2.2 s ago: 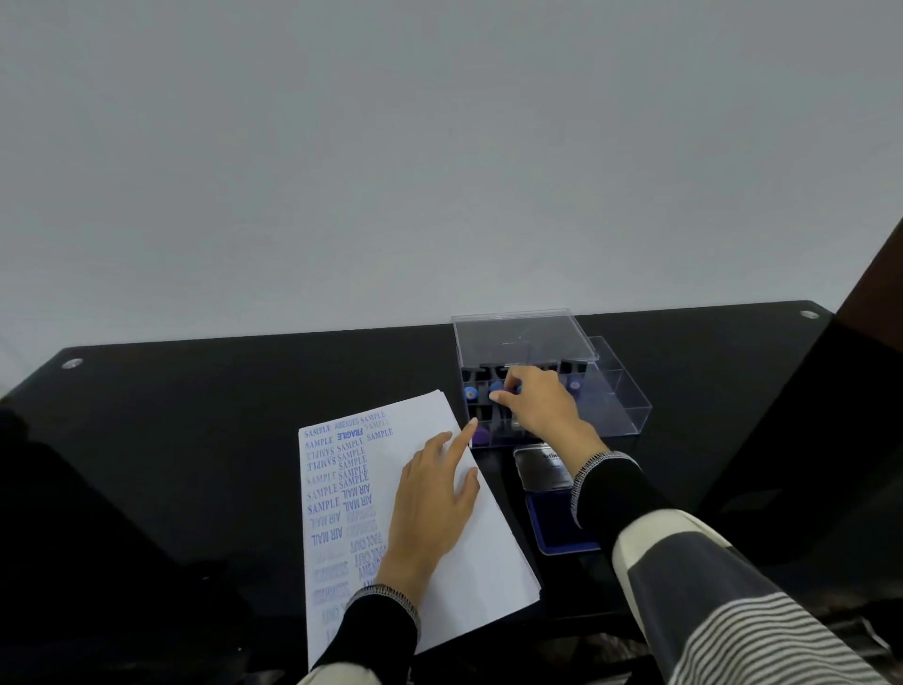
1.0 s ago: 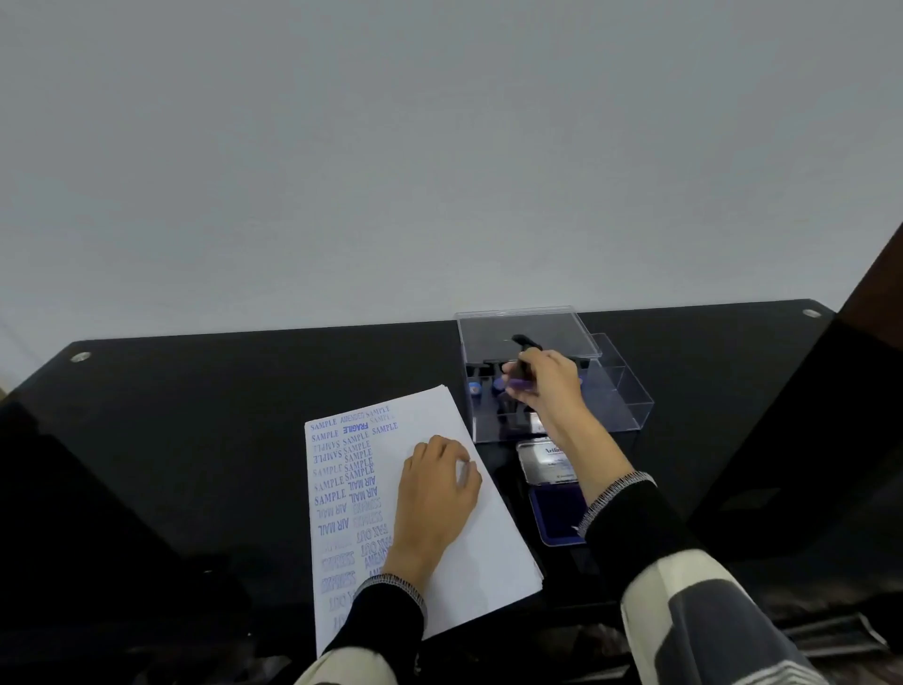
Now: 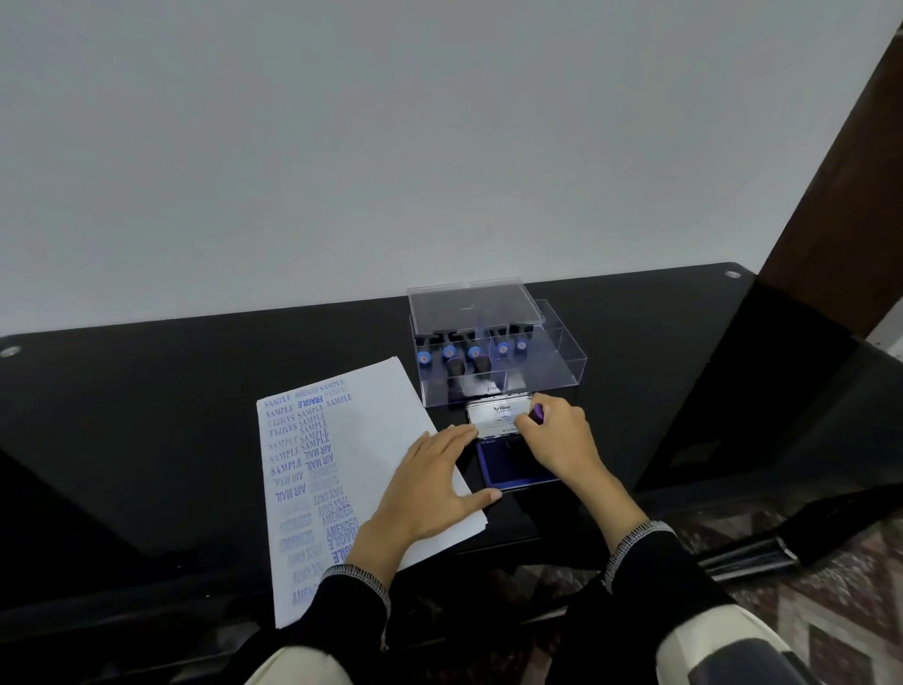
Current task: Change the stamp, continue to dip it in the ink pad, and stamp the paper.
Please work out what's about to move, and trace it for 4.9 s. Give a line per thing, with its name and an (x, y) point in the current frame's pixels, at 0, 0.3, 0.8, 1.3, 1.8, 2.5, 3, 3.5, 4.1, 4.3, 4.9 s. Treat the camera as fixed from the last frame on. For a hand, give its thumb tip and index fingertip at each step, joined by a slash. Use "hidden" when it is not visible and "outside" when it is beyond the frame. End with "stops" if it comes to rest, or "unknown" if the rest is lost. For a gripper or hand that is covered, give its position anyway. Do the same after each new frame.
purple-topped black rubber stamp: (536, 418) (519, 428) (502, 435) (510, 428) (510, 423) (510, 423) (518, 433) (382, 403) (333, 382) stops
left hand: (498, 484)/(475, 419) (499, 483)/(477, 419) (447, 444)/(448, 409) (331, 424)/(337, 400) (275, 436)/(278, 416) (280, 441)/(281, 420) (292, 436)/(285, 417) (310, 441)/(303, 419) stops
right hand: (523, 417)/(543, 427) (513, 423)/(525, 428) (507, 446)/(513, 439) (510, 418)/(515, 417) (508, 416)/(513, 417) (509, 417)/(515, 416) (518, 426)/(525, 433) (382, 401)/(395, 411) (330, 382)/(337, 382) (331, 382)/(337, 381) (322, 387)/(329, 381)

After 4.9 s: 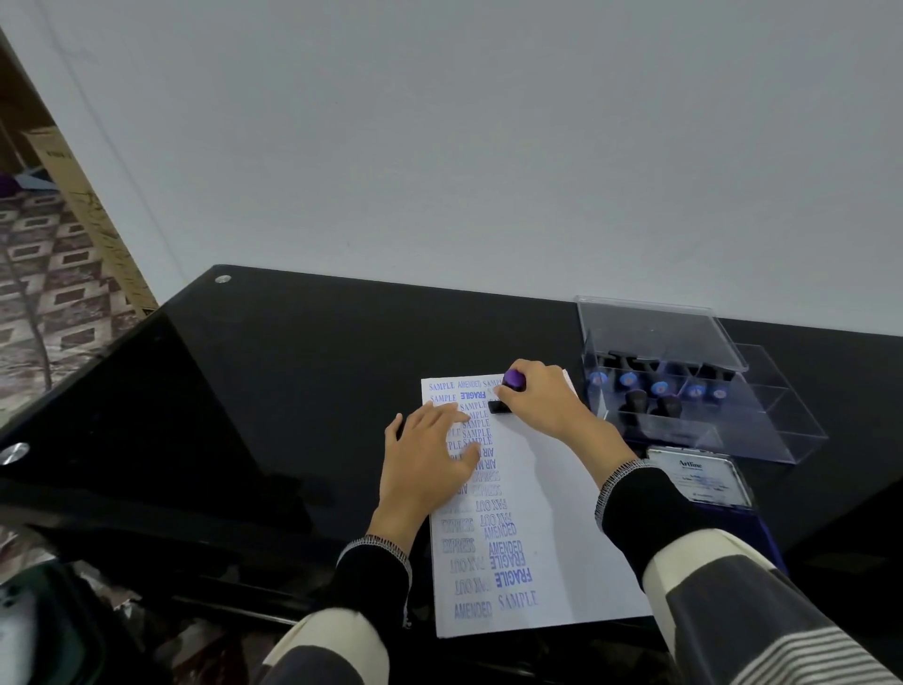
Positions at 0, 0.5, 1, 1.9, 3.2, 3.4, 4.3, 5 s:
purple-topped black rubber stamp: (509, 390) (503, 392) (509, 391) (559, 404) (767, 532) (753, 527) (748, 533) (752, 536)
left hand: (477, 438)/(467, 409) (476, 438)/(467, 409) (477, 438)/(467, 410) (478, 438)/(468, 409) (695, 561)/(683, 484) (694, 557)/(680, 479) (494, 429)/(497, 401) (496, 445)/(416, 404)
right hand: (496, 386)/(504, 382) (491, 389)/(500, 384) (497, 387)/(506, 384) (557, 392)/(556, 403) (749, 512)/(759, 532) (735, 514)/(751, 530) (728, 521)/(743, 532) (730, 526)/(745, 534)

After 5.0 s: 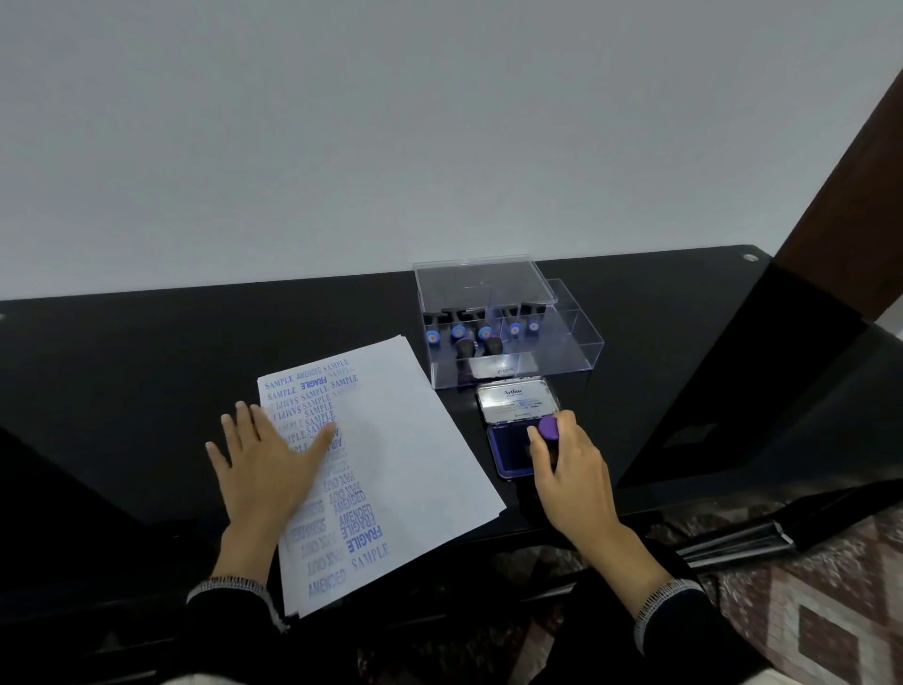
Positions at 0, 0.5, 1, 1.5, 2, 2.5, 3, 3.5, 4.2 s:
purple-topped black rubber stamp: (547, 436) (546, 432) (386, 365) (346, 374) (344, 380) (345, 382) (345, 382) (346, 381) (388, 365)
left hand: (333, 423)/(249, 405) (335, 427)/(250, 419) (320, 429)/(315, 397) (351, 434)/(320, 391) (351, 435)/(326, 397) (352, 435)/(331, 397) (353, 436)/(330, 398) (351, 435)/(330, 397) (312, 427)/(295, 394)
right hand: (532, 433)/(543, 436) (530, 428)/(543, 433) (373, 359)/(386, 372) (333, 373)/(347, 373) (328, 376)/(343, 369) (330, 381)/(343, 375) (333, 382)/(346, 375) (334, 382)/(347, 375) (394, 357)/(385, 360)

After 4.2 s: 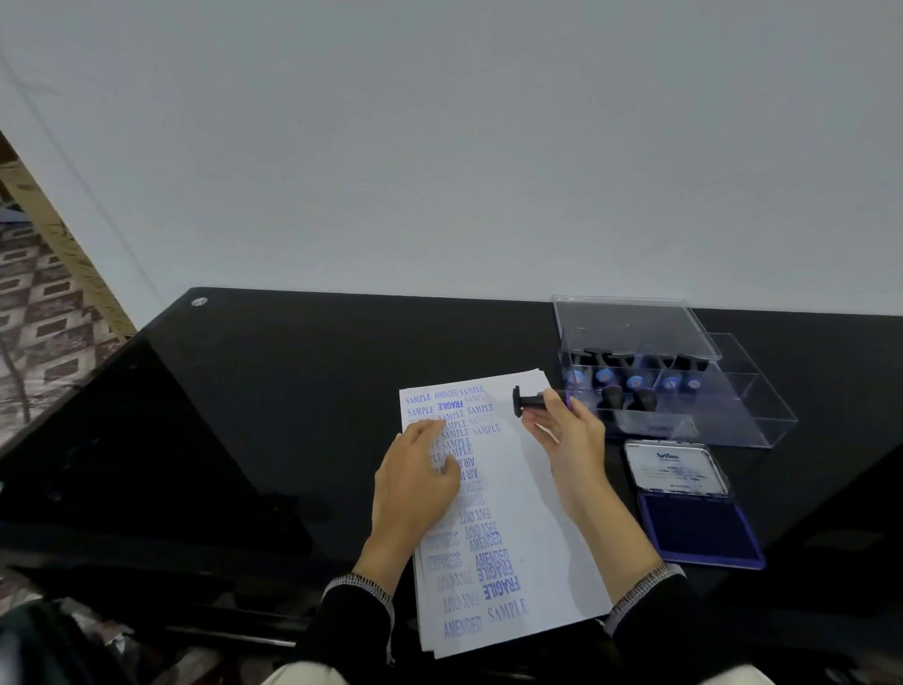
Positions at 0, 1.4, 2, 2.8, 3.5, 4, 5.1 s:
purple-topped black rubber stamp: (536, 403) (800, 514) (758, 518) (734, 525) (737, 529) (752, 526) (675, 492)
left hand: (451, 451)/(437, 414) (670, 520)/(646, 472) (637, 510)/(639, 467) (601, 480)/(611, 455) (444, 459)/(425, 436) stops
right hand: (544, 395)/(535, 397) (783, 503)/(797, 498) (735, 500)/(748, 515) (720, 522)/(736, 531) (721, 523)/(737, 533) (721, 513)/(738, 523) (658, 471)/(675, 505)

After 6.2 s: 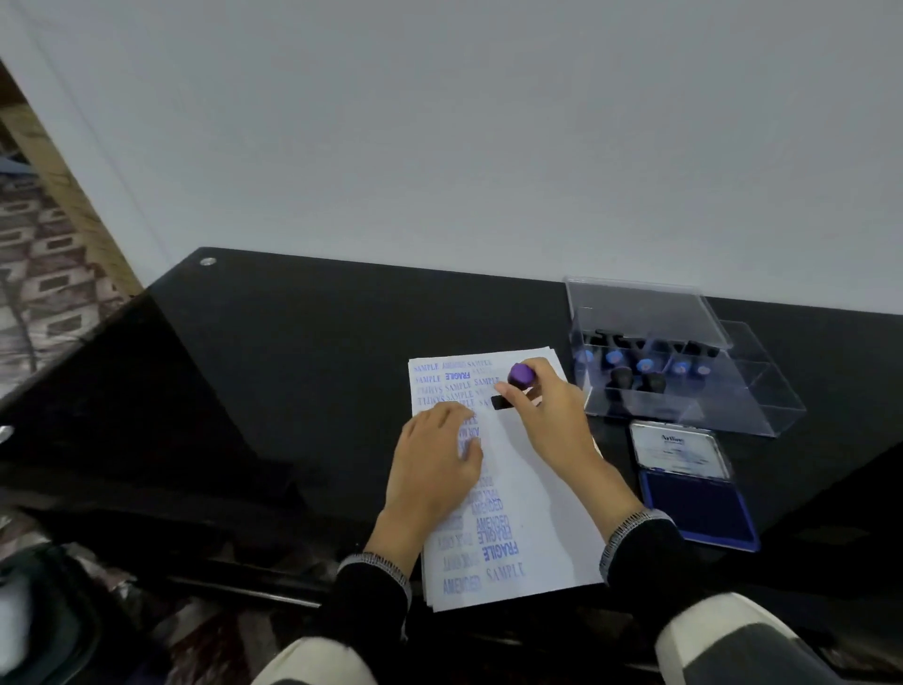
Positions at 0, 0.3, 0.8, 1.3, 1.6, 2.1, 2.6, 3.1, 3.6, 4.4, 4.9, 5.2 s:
purple-topped black rubber stamp: (518, 386) (510, 383) (498, 389) (495, 392) (495, 392) (494, 391) (497, 393) (495, 392) (495, 392) (494, 389) (496, 390) (533, 385)
left hand: (476, 432)/(471, 405) (475, 431)/(469, 401) (475, 430)/(473, 400) (475, 433)/(475, 402) (475, 433)/(474, 405) (455, 421)/(426, 391) stops
right hand: (500, 382)/(514, 381) (492, 383)/(510, 374) (483, 387)/(499, 373) (481, 391)/(499, 375) (481, 394)/(499, 379) (478, 392)/(497, 381) (483, 394)/(500, 387) (479, 392)/(497, 383) (481, 391)/(498, 381) (481, 389)/(496, 380) (479, 388)/(495, 377) (526, 371)/(536, 381)

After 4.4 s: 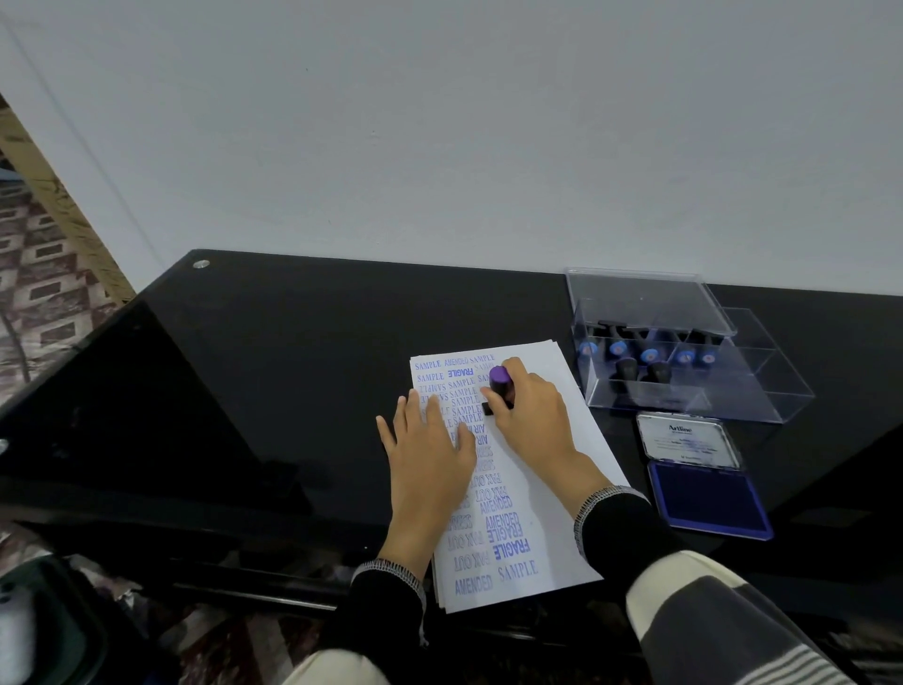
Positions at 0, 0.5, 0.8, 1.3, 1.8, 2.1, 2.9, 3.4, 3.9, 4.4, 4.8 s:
purple-topped black rubber stamp: (499, 386) (502, 386) (540, 380) (559, 389) (669, 375) (765, 390) (625, 351) (606, 383) stops
blue-topped black rubber stamp: (586, 343) (586, 343) (586, 343) (586, 343) (586, 343) (586, 343) (586, 343) (586, 343) (586, 338) (618, 304) (736, 392)
left hand: (461, 419)/(428, 389) (460, 418)/(428, 387) (459, 419)/(428, 390) (461, 419)/(430, 390) (464, 426)/(465, 406) (578, 409)/(573, 370) (601, 419)/(588, 362) (597, 419)/(588, 361) (607, 414)/(588, 362) (600, 422)/(590, 370) (594, 428)/(591, 428)
right hand: (485, 386)/(501, 375) (484, 385)/(499, 373) (531, 366)/(542, 375) (561, 372)/(568, 378) (635, 372)/(652, 371) (729, 383)/(734, 377) (603, 346)/(621, 347) (609, 354)/(607, 350) (594, 323)/(608, 320) (608, 305)/(628, 325) (715, 384)/(714, 389)

